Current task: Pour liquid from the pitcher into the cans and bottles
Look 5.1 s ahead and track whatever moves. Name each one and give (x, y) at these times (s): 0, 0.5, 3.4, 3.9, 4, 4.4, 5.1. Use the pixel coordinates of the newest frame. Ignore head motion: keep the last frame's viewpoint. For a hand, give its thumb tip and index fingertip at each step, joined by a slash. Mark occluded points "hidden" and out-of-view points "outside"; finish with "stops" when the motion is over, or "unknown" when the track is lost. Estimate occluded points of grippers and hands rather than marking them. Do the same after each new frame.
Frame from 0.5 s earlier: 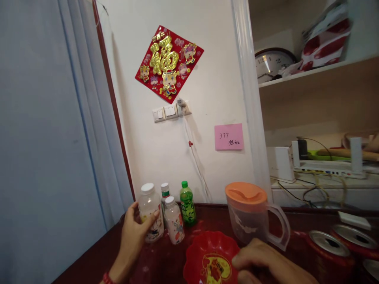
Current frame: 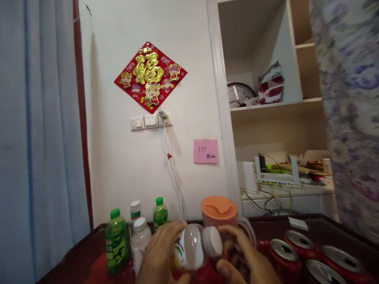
clear pitcher with orange lid: (221, 221) (221, 221) (221, 221) (221, 221) (221, 221) (221, 221) (216, 230)
clear bottle with white and yellow label: (188, 247) (187, 251) (192, 265) (192, 265) (192, 265) (192, 265) (187, 270)

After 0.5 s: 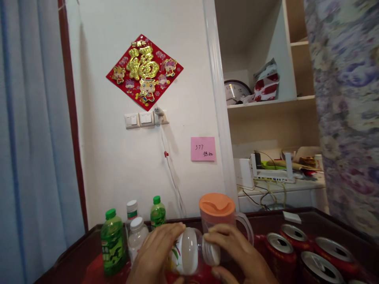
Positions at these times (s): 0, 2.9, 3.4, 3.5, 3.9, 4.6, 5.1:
clear pitcher with orange lid: (219, 219) (219, 219) (219, 219) (219, 219) (219, 219) (219, 228) (219, 230)
clear bottle with white and yellow label: (185, 251) (190, 264) (190, 264) (190, 264) (190, 264) (185, 269) (186, 270)

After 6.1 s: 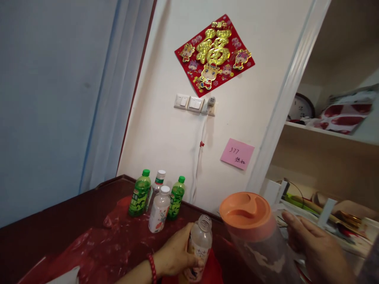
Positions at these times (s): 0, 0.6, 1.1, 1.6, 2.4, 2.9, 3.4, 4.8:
clear pitcher with orange lid: (258, 241) (252, 235) (248, 232) (247, 229) (249, 228) stops
right hand: (285, 211)/(294, 239) (269, 199)/(284, 223) (260, 196)/(281, 217) (257, 193)/(281, 213) (255, 192)/(273, 211) (254, 191)/(268, 206) (255, 190)/(273, 208) (254, 189)/(269, 206)

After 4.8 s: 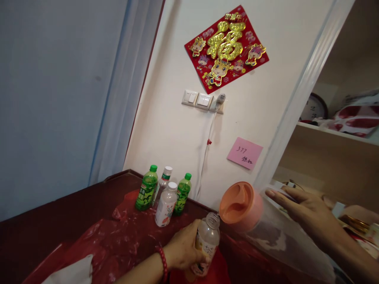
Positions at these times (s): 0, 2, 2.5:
clear pitcher with orange lid: (265, 225) hidden (273, 222)

